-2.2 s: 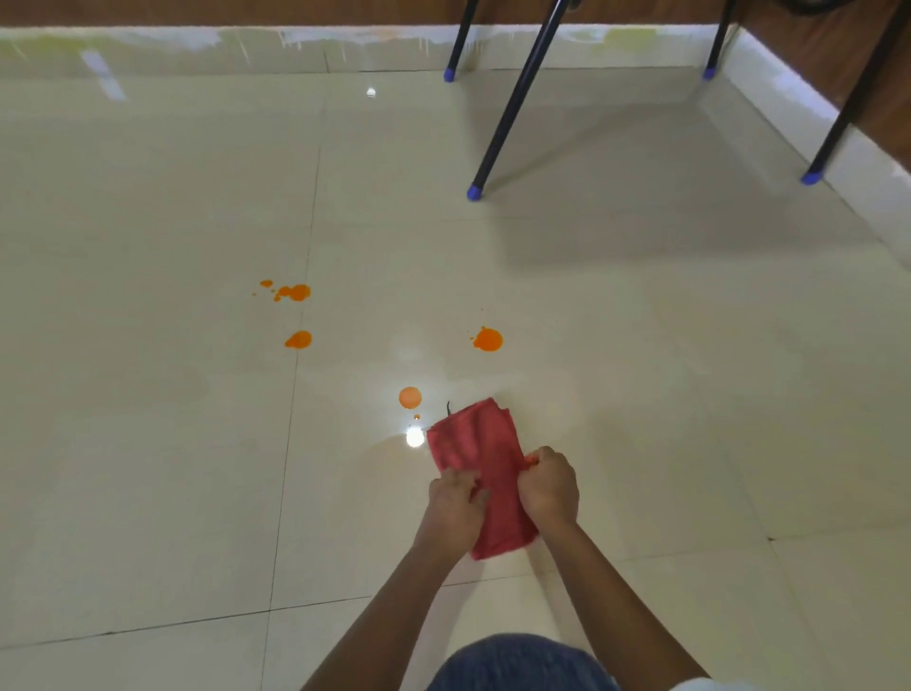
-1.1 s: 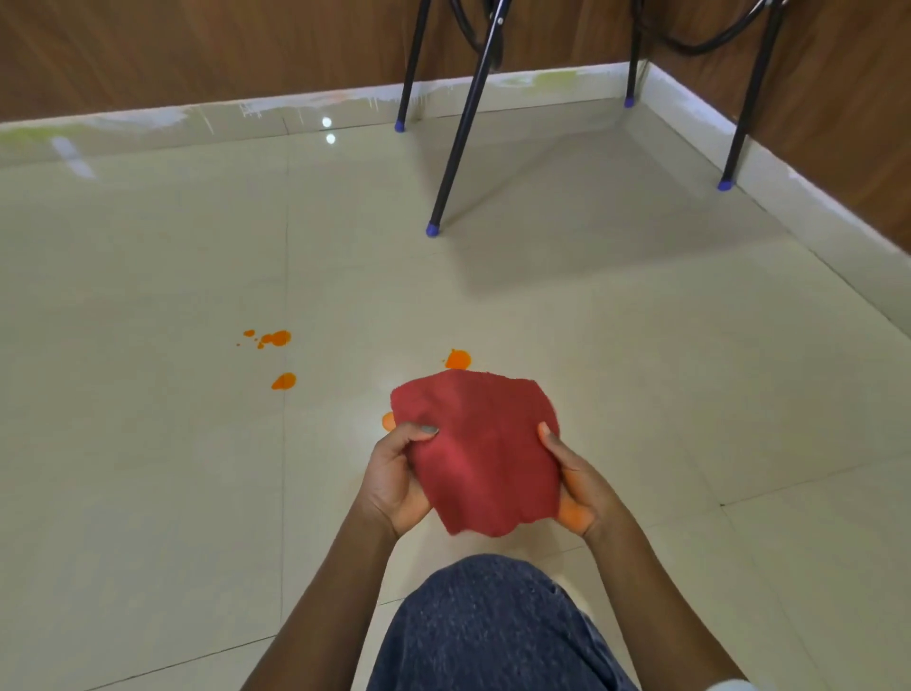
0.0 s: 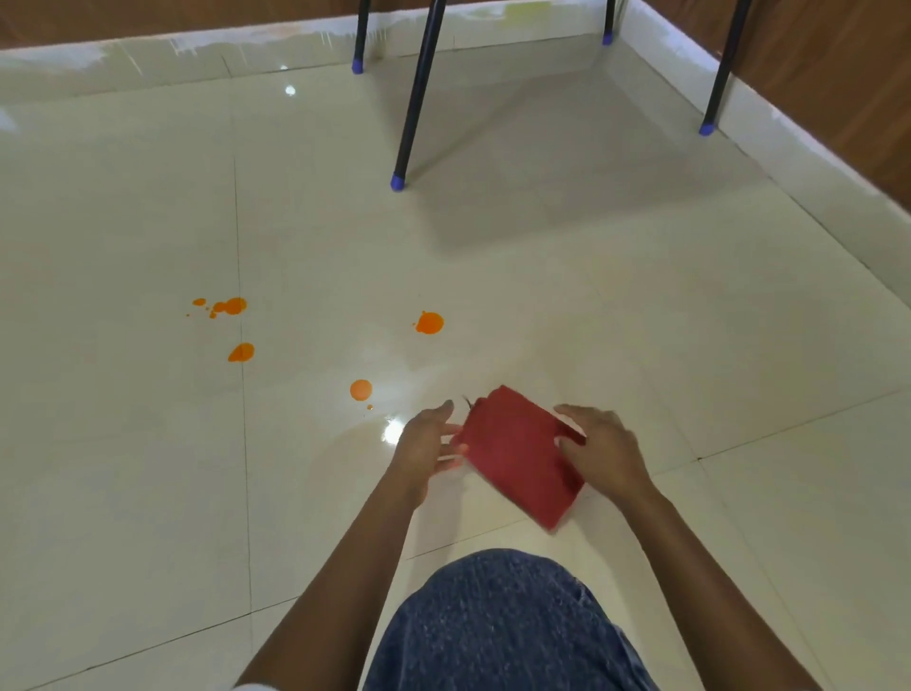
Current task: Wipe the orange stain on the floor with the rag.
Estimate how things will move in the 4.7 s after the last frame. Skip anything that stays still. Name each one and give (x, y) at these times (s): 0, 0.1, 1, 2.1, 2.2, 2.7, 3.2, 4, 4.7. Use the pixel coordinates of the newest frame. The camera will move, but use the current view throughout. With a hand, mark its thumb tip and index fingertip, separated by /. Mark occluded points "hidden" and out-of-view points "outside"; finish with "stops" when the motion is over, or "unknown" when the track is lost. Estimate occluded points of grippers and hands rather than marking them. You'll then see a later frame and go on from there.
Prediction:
red rag: (521, 454) (517, 455) (438, 439) (333, 419) (348, 371) (335, 350) (270, 376) (216, 371) (251, 341)
left hand: (453, 404)/(458, 415) (449, 397)/(451, 409) (300, 479)/(313, 400) (294, 464)/(267, 388) (285, 454)/(257, 384) (218, 432)/(184, 388) (205, 445)/(145, 395) (154, 401)/(100, 365) (163, 409)/(85, 364)
right hand: (562, 434)/(556, 406) (551, 428)/(543, 397) (405, 455)/(410, 435) (284, 424)/(279, 389) (309, 373)/(301, 344) (295, 352)/(294, 322) (241, 378)/(236, 346) (176, 386)/(164, 364) (213, 343)/(216, 317)

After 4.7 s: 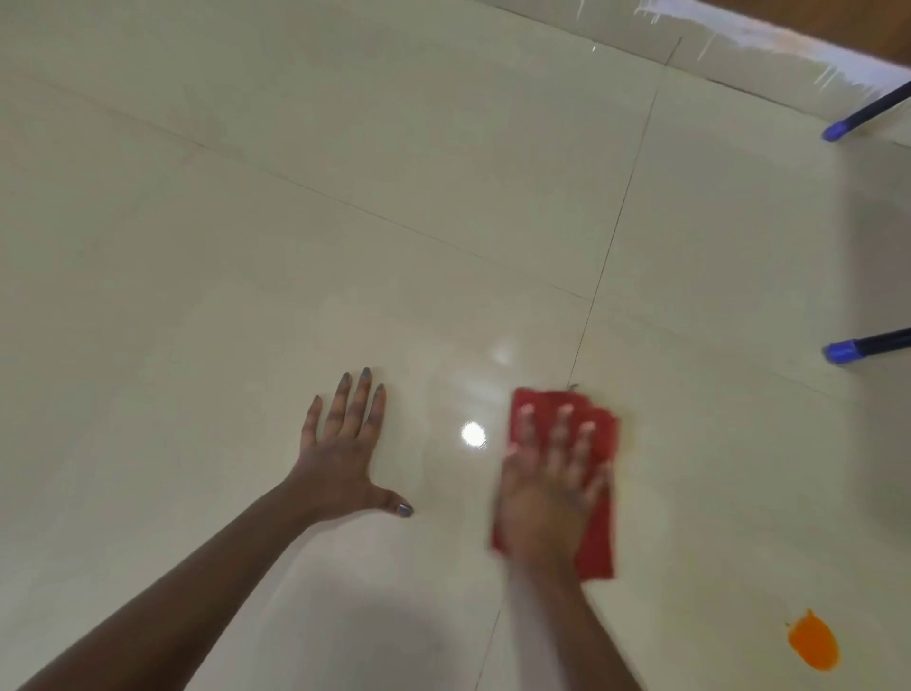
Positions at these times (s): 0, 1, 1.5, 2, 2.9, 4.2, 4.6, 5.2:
red rag: (558, 482) (428, 480) (418, 364) (503, 438) (685, 624) (741, 620) (740, 551) (752, 644)
left hand: (420, 511)/(371, 381) (347, 483)/(289, 373) (332, 466)/(276, 362) (336, 466)/(283, 364) (552, 602)/(529, 448) (675, 681)/(664, 506) (676, 655)/(656, 488) (680, 626)/(656, 464)
right hand: (511, 447)/(528, 407) (372, 482)/(364, 436) (372, 361)/(364, 323) (458, 412)/(473, 371) (631, 591)/(636, 536) (693, 589)/(695, 537) (701, 520)/(708, 476) (700, 611)/(701, 557)

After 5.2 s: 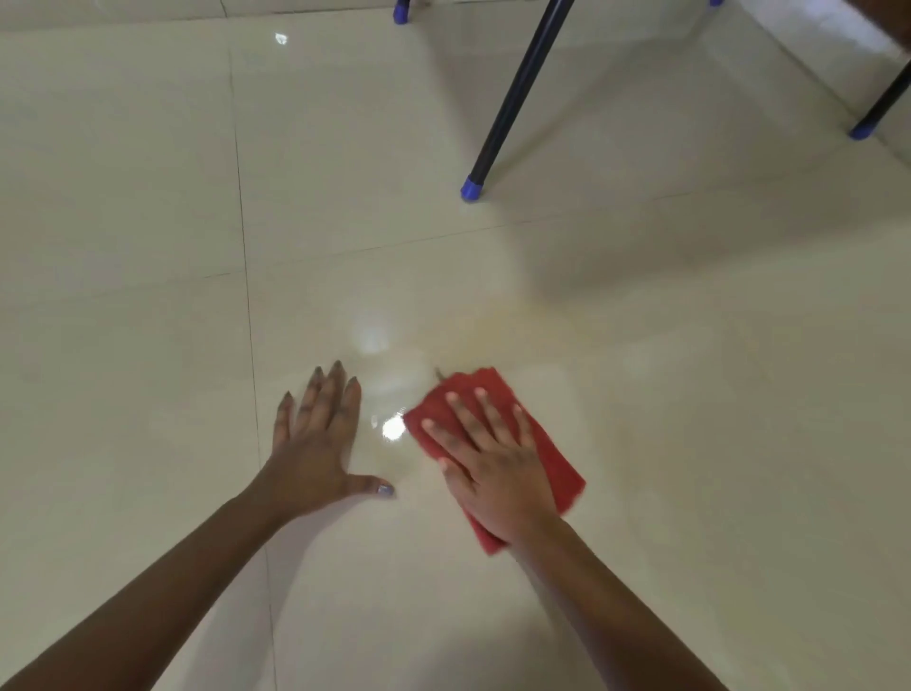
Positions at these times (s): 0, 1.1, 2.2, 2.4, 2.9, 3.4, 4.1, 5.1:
red rag: (492, 454) (561, 465) (450, 310) (368, 409) (354, 379) (300, 299) (361, 488) (632, 525)
left hand: (397, 491)/(352, 373) (357, 536)/(316, 417) (311, 439)/(250, 346) (311, 439)/(235, 345) (308, 444)/(242, 349) (211, 464)/(135, 383) (282, 594)/(232, 462) (513, 524)/(500, 401)
right hand: (445, 460)/(431, 419) (511, 456)/(504, 410) (394, 286)/(401, 255) (297, 419)/(280, 383) (287, 381)/(275, 346) (230, 287)/(229, 254) (287, 483)/(276, 438) (572, 489)/(571, 443)

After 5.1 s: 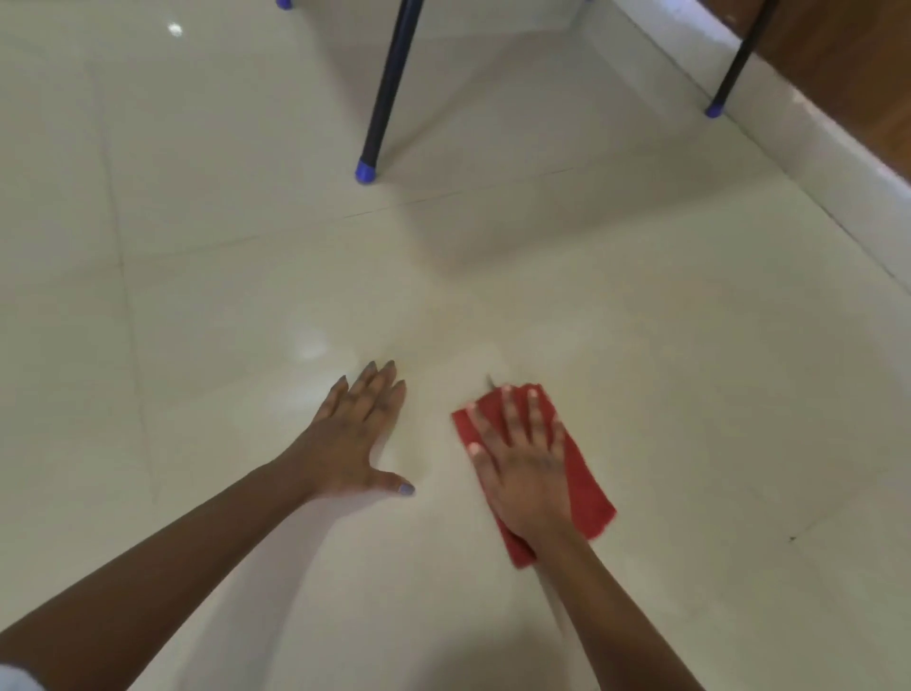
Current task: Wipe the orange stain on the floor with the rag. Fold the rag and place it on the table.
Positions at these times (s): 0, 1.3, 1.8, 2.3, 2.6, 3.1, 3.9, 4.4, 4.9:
red rag: (532, 470) (527, 351) (405, 400) (279, 359) hidden hidden hidden hidden hidden
left hand: (417, 484)/(401, 372) (346, 428)/(299, 336) (311, 388)/(300, 349) (220, 203)/(288, 304) unknown
right hand: (477, 446)/(474, 404) (478, 325)/(478, 292) (355, 379)/(322, 354) (239, 258)/(248, 85) unknown

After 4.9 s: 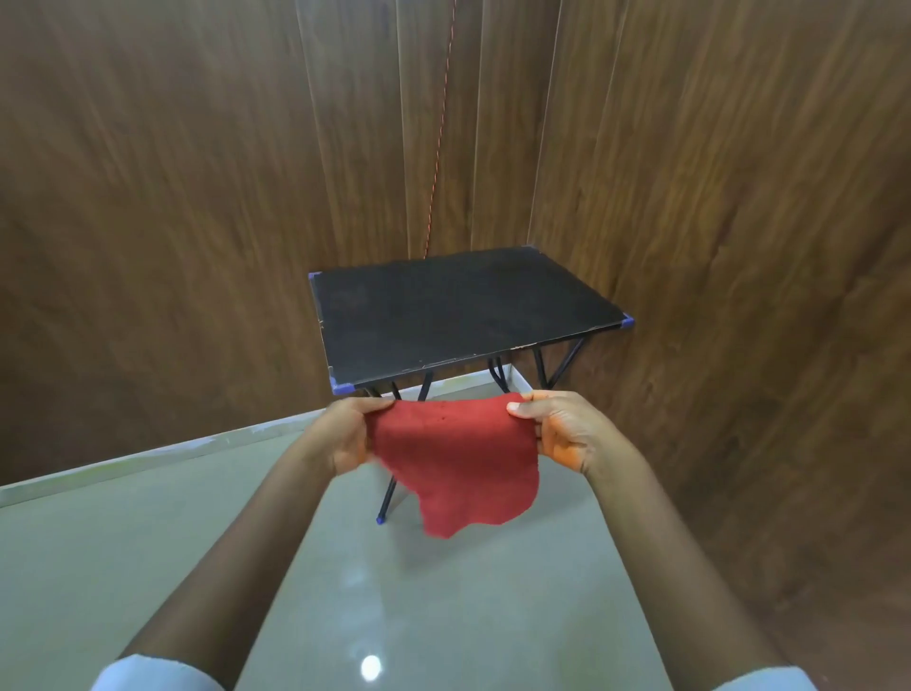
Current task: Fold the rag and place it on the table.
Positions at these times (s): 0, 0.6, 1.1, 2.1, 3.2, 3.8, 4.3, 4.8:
red rag: (461, 456) (423, 420) (370, 357) (420, 311) (386, 295) (371, 288) (370, 339) (374, 292)
left hand: (398, 400)/(407, 406) (379, 374)/(375, 340) (328, 321)/(330, 302) (374, 274)/(380, 265) (343, 273)/(338, 259) (314, 245)/(360, 267) (336, 339)/(348, 320) (332, 273)/(344, 267)
right hand: (505, 414)/(499, 409) (479, 371)/(487, 351) (429, 335)/(427, 318) (471, 265)/(466, 266) (431, 271)/(432, 257) (431, 240)/(402, 271) (411, 327)/(401, 311) (423, 285)/(414, 272)

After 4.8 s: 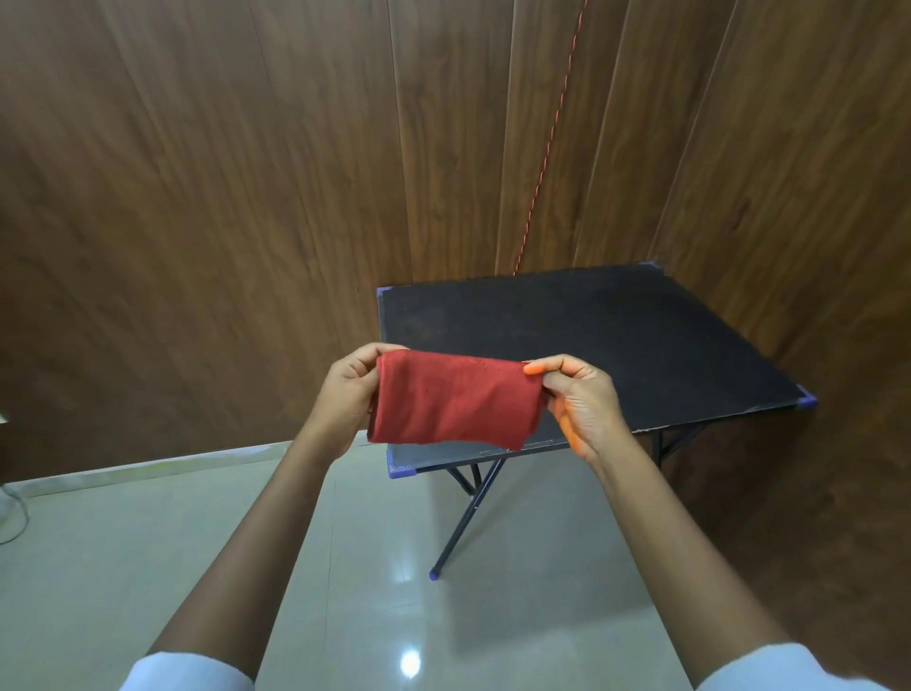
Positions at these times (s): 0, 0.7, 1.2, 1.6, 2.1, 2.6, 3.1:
red rag: (457, 399) (449, 399) (410, 337) (410, 320) (418, 343) (435, 388) (439, 423)
left hand: (396, 363)/(415, 359) (384, 372)/(406, 359) (335, 315)/(360, 308) (395, 305)/(411, 307) (397, 329)/(390, 332) (423, 384)/(423, 380) (421, 430)/(417, 415)
right hand: (533, 386)/(525, 375) (493, 400)/(491, 376) (463, 334)/(456, 316) (472, 265)/(437, 290) (444, 339)/(443, 315) (453, 364)/(445, 377) (456, 418)/(454, 405)

